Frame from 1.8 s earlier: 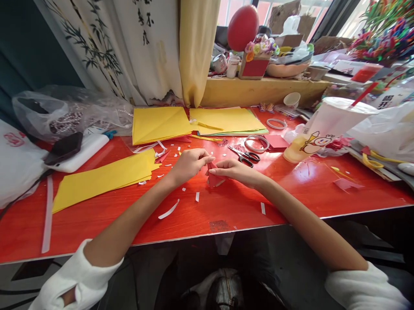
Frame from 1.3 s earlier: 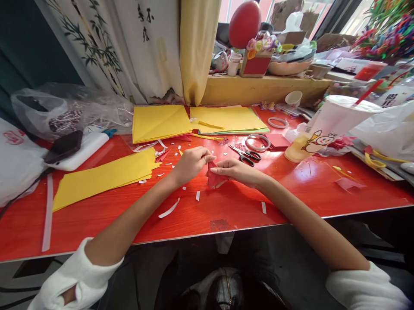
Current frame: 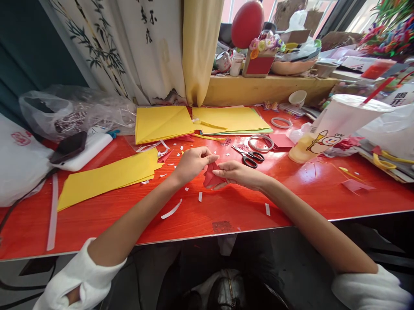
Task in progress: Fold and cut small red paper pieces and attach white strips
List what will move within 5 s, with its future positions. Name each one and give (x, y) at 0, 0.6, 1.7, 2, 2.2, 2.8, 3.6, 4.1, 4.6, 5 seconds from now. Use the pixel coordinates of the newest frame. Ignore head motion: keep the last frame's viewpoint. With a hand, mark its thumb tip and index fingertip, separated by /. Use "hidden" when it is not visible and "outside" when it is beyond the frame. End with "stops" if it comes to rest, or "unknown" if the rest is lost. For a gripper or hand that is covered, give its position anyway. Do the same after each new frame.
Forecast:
folded red paper piece: (212, 176) (217, 175) (219, 178) (219, 178) (218, 181) (215, 182) (211, 177) (207, 169) (212, 160) (217, 163)
left hand: (219, 155)/(212, 163) (220, 156)/(215, 166) (222, 161)/(217, 166) (225, 159)/(219, 164) (225, 160)/(217, 166) (223, 161)/(214, 166) (218, 156)/(210, 163) (212, 149)/(204, 156) (220, 157)/(207, 163) (219, 162)/(208, 168)
right hand: (214, 172)/(206, 179) (215, 167)/(209, 174) (213, 168)/(207, 177) (214, 168)/(208, 177) (212, 173)/(211, 181) (209, 176)/(220, 183) (211, 168)/(206, 186) (212, 168)/(217, 178) (216, 160)/(217, 168) (219, 157)/(222, 165)

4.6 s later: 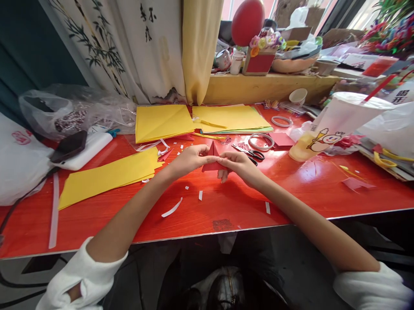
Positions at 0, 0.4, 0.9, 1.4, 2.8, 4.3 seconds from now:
folded red paper piece: (213, 158) (217, 162) (217, 165) (218, 167) (213, 172) (228, 176)
left hand: (221, 155)/(207, 162) (219, 160)/(208, 167) (218, 160)/(214, 164) (216, 162)/(213, 165) (216, 152)/(213, 159) (221, 158)/(217, 160)
right hand: (216, 158)/(217, 167) (220, 156)/(222, 164) (221, 155)/(220, 161) (219, 158)/(222, 164) (214, 171)/(220, 177) (220, 167)/(221, 174)

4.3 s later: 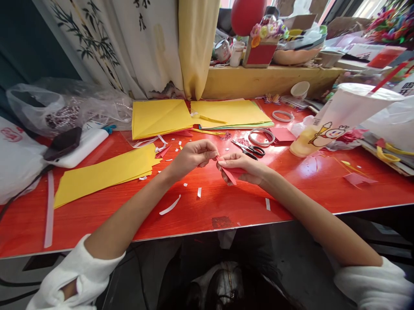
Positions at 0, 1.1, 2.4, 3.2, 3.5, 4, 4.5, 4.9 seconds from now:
folded red paper piece: (227, 172) (222, 170) (224, 171) (220, 179) (215, 178) (210, 174) (212, 162) (213, 159)
left hand: (220, 153)/(216, 156) (213, 152)/(218, 154) (213, 154)/(220, 153) (218, 158)/(210, 166) (213, 156)/(209, 164) (214, 154)/(208, 159) (216, 147)/(212, 148) (216, 151)/(211, 158)
right hand: (218, 163)/(220, 170) (215, 163)/(216, 169) (216, 165)/(217, 171) (211, 174)/(219, 179) (210, 174)/(225, 180) (213, 173)/(207, 179) (219, 172)/(207, 159) (215, 157)/(207, 162)

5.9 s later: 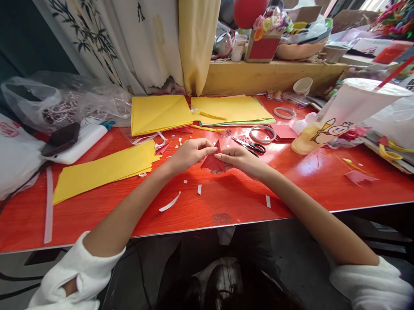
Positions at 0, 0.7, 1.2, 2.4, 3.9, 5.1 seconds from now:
left hand: (217, 149)/(214, 154) (218, 153)/(213, 159) (219, 153)/(212, 159) (217, 161)/(208, 165) (215, 151)/(214, 154) (213, 143)/(208, 152)
right hand: (215, 154)/(209, 163) (215, 158)/(216, 167) (214, 166)/(215, 168) (214, 168)/(214, 169) (215, 162)/(221, 171) (211, 162)/(210, 170)

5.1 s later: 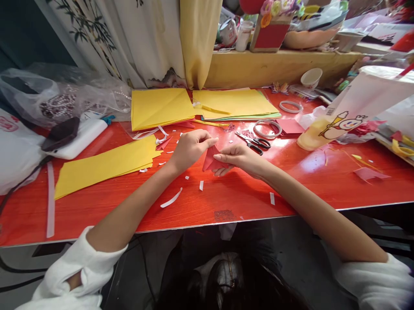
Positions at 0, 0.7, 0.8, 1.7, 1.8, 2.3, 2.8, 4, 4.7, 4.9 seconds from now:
folded red paper piece: (212, 158) (214, 165) (213, 166) (217, 163) (221, 153) (218, 144) (216, 147) (230, 143) (227, 137) (226, 138)
left hand: (216, 138)/(210, 147) (223, 148)/(217, 156) (221, 147)/(216, 156) (225, 146)/(217, 153) (223, 146)/(218, 148) (218, 140)/(217, 130) (220, 141)/(224, 138) (224, 146)/(229, 146) (224, 148)/(223, 150) (226, 147)/(221, 147)
right hand: (214, 157)/(213, 165) (216, 156)/(215, 162) (216, 157)/(216, 164) (217, 157)/(219, 161) (221, 146)/(224, 152) (228, 140)/(228, 139) (222, 145)/(219, 152) (232, 132)/(228, 133) (226, 145)/(228, 145) (225, 144)/(227, 146)

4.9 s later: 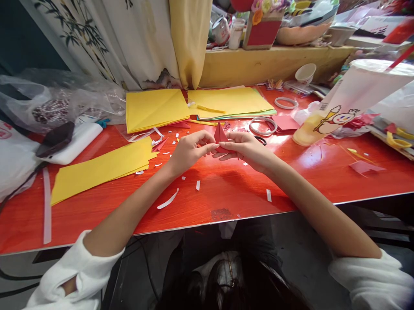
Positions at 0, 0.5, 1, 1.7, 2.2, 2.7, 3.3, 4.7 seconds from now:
left hand: (220, 147)/(215, 147) (218, 147)/(214, 147) (217, 145)/(214, 134) (219, 146)/(208, 151) (220, 149)/(211, 156) (218, 142)/(207, 155) (217, 142)/(210, 152) (212, 140)/(210, 142)
right hand: (219, 143)/(221, 145) (218, 144)/(220, 150) (216, 152)/(215, 149) (217, 140)/(221, 142) (216, 142)/(222, 147) (215, 153)/(218, 146) (214, 157)/(210, 142) (218, 140)/(213, 146)

